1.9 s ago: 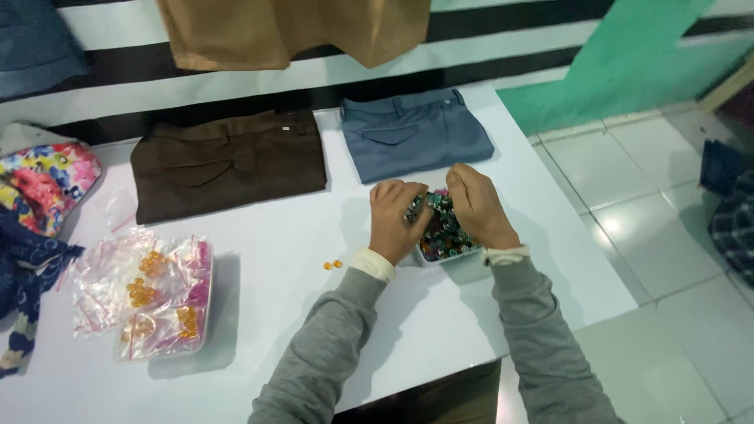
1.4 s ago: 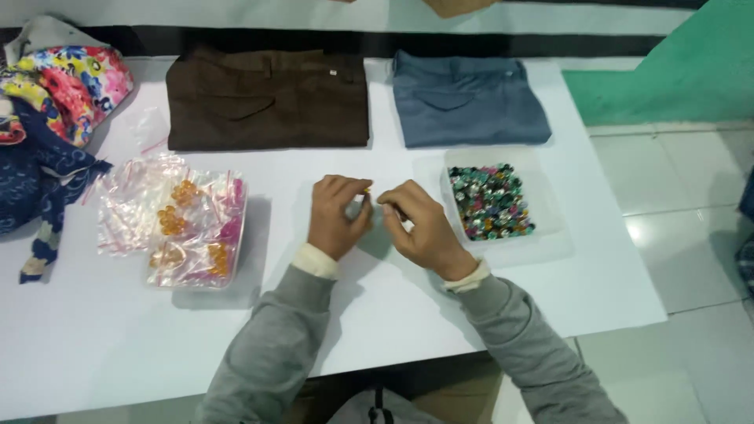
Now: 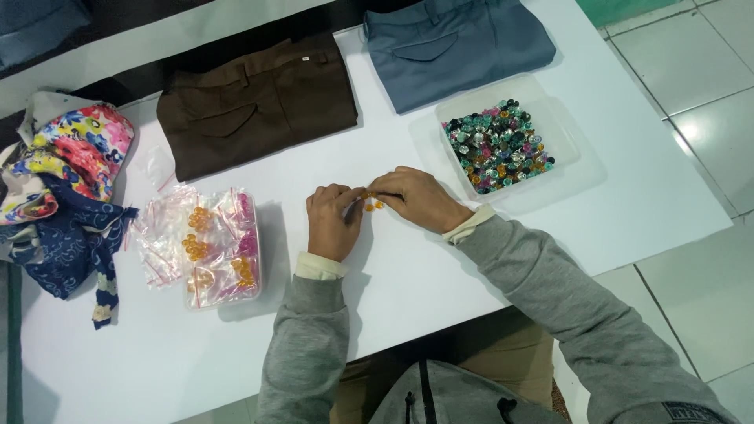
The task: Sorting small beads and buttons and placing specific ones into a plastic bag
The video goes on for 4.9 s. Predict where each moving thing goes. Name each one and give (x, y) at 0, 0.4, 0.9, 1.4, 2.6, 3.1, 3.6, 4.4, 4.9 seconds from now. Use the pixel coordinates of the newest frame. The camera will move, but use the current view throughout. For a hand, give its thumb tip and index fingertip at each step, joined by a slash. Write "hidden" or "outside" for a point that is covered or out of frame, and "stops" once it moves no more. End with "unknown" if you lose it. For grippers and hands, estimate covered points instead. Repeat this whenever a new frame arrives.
left hand: (358, 204)/(362, 192) (363, 210)/(362, 194) (385, 201)/(387, 180) (481, 170)/(483, 158) (476, 127)/(483, 119) (487, 124)/(491, 110) (476, 121)/(479, 99) (487, 119)/(489, 107) (465, 122)/(469, 111)
right hand: (376, 196)/(364, 192) (379, 196)/(369, 186) (398, 187)/(405, 183) (506, 158)/(514, 158) (501, 139)/(499, 139) (501, 109)/(506, 135) (500, 159)/(497, 156) (501, 105)/(493, 83) (475, 156)/(473, 158)

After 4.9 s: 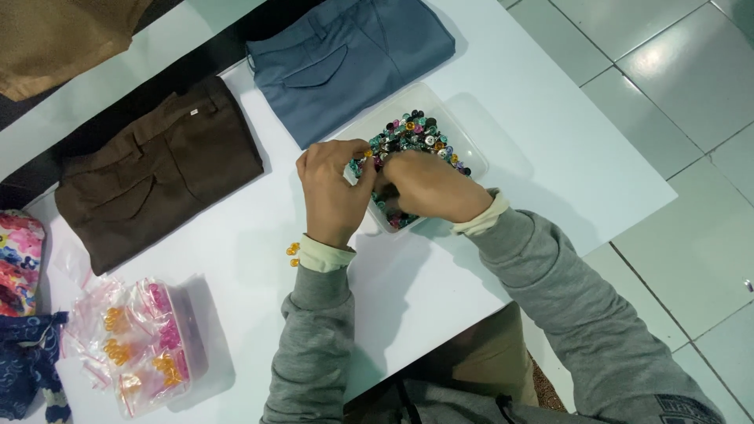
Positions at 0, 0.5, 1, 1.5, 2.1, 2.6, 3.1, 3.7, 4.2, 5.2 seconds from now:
orange button: (369, 154) (362, 155) (354, 155) (253, 232) (289, 235) (291, 233) (288, 236) stops
orange button: hidden hidden hidden (344, 244) (293, 234) stops
left hand: (370, 161)/(370, 150) (375, 164)/(376, 150) (358, 160)/(352, 151) (247, 243)/(241, 237) (282, 248)/(280, 240) (279, 248)/(276, 235) (281, 246)/(280, 239) (293, 281)/(290, 273) (378, 235)/(383, 223) (398, 174)/(403, 157)
right hand: (392, 195)/(391, 195) (387, 149)/(385, 147) (392, 120)/(398, 127) (313, 267)/(313, 260) (273, 248)/(268, 240) (281, 239)/(273, 233) (291, 240)/(285, 239) (316, 272)/(316, 267) (443, 167)/(440, 160) (476, 160)/(470, 148)

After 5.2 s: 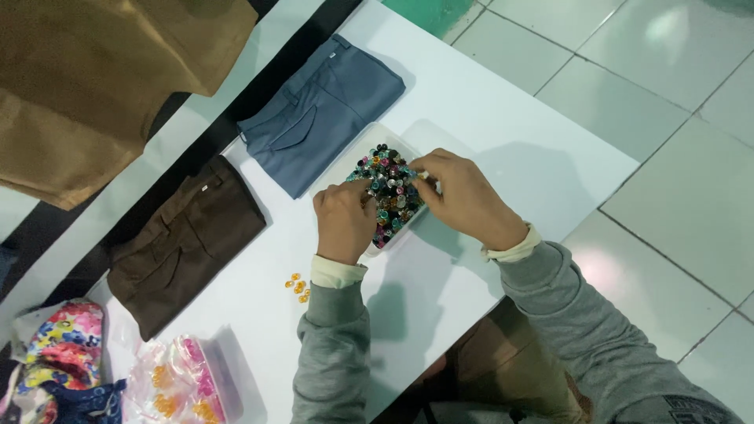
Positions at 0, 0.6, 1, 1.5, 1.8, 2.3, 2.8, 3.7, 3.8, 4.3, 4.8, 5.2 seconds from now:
orange button: hidden hidden hidden (341, 184) (344, 185) (308, 206) (266, 232) (267, 285) stops
left hand: (369, 204)/(371, 188) (362, 202)/(360, 189) (349, 190)/(338, 170) (352, 186)/(348, 173) (351, 188)/(344, 173) (344, 187)/(339, 177) (281, 227)/(268, 226) (276, 289)/(270, 278) (272, 291)/(263, 279) (289, 308)/(284, 304) (282, 303)/(274, 292) (280, 295)/(267, 282)
right hand: (418, 178)/(412, 169) (367, 167)/(370, 161) (353, 175)/(345, 171) (352, 171)/(337, 158) (374, 178)/(360, 172) (351, 173)/(327, 158) (281, 198)/(281, 195) (269, 282)/(261, 280) (272, 281)/(259, 276) (286, 307)/(282, 305) (280, 292)/(273, 290) (276, 285)/(267, 281)

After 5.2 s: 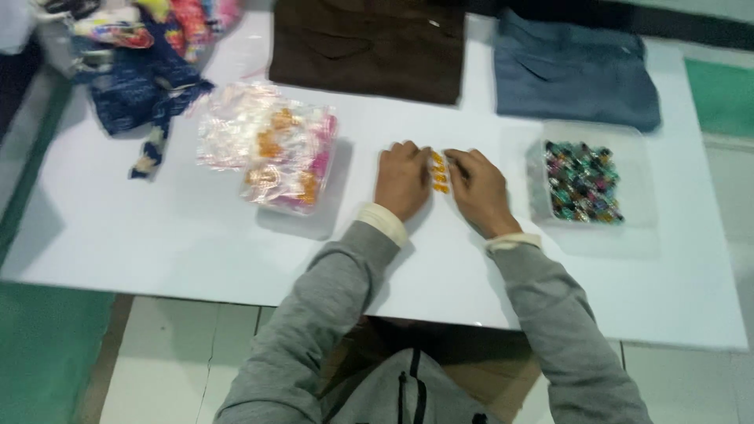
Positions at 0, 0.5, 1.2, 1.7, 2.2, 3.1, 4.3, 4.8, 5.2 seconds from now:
small clear zip bag: (247, 55) (247, 55) (247, 55) (264, 41) (231, 67) (186, 66) (429, 107) (426, 96) (429, 112)
left hand: (425, 172)/(430, 152) (376, 246)/(379, 221) (232, 117)/(226, 103) (256, 56)/(260, 58) (216, 50)/(221, 45) (175, 65)/(180, 65) (436, 125)/(426, 130) (430, 117)/(435, 100) (421, 122)/(433, 97)
right hand: (452, 164)/(445, 153) (460, 182)/(459, 175) (343, 201)/(346, 200) (347, 195)/(349, 196) (274, 85)/(265, 22) (216, 78)/(206, 57) (443, 127)/(441, 107) (438, 124)/(436, 106) (440, 111)/(438, 107)

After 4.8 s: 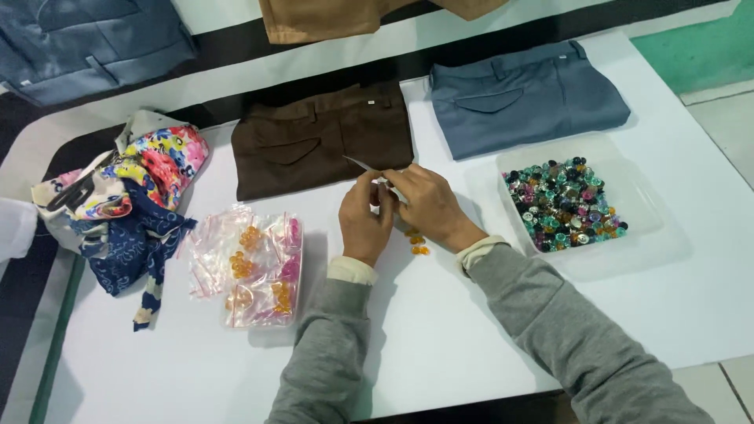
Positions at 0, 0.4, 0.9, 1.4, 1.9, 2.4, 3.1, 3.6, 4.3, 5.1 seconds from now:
small clear zip bag: (371, 173) (381, 184) (383, 184) (372, 185) (368, 185) (378, 188) (370, 188) stops
left hand: (383, 189)/(380, 174) (380, 194)/(379, 171) (393, 196)/(382, 163) (386, 191)/(368, 163) (387, 189)/(366, 163) (398, 192)/(378, 166) (391, 187)/(369, 163) (389, 186)/(367, 164) (385, 183)/(359, 161) (390, 184)/(366, 162)
right hand: (395, 191)/(385, 178) (391, 180)/(388, 177) (394, 180)/(394, 171) (402, 188)/(408, 180) (402, 212)/(398, 210) (389, 168)/(384, 162) (410, 226)/(408, 224) (401, 228)/(401, 231) (398, 225)/(396, 223) (409, 225)/(414, 217)

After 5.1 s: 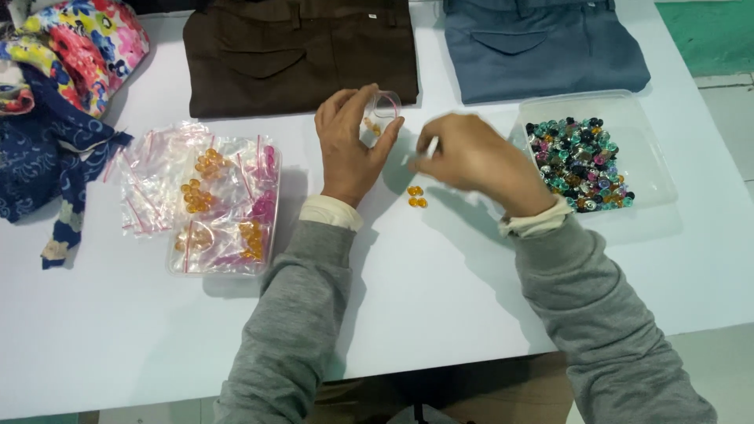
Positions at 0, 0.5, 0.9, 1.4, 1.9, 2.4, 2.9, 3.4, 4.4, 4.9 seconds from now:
small clear zip bag: (379, 114) (384, 117) (386, 119) (388, 121) (390, 120) (392, 122) (399, 127) (411, 149) (403, 146) (239, 174)
left hand: (399, 119)/(374, 86) (405, 122)/(382, 88) (406, 125)/(383, 90) (411, 127)/(388, 92) (412, 127)/(390, 93) (413, 126)/(391, 92) (414, 133)/(401, 95) (412, 136)/(413, 122) (388, 139)/(381, 141) (202, 177)/(192, 186)
right hand: (419, 171)/(422, 162) (412, 182)/(411, 182) (423, 161)/(421, 163) (430, 142)/(426, 145) (426, 163)/(423, 149) (417, 189)/(415, 178) (413, 119)/(413, 109) (425, 128)/(422, 134) (417, 147)/(417, 148) (257, 173)/(262, 150)

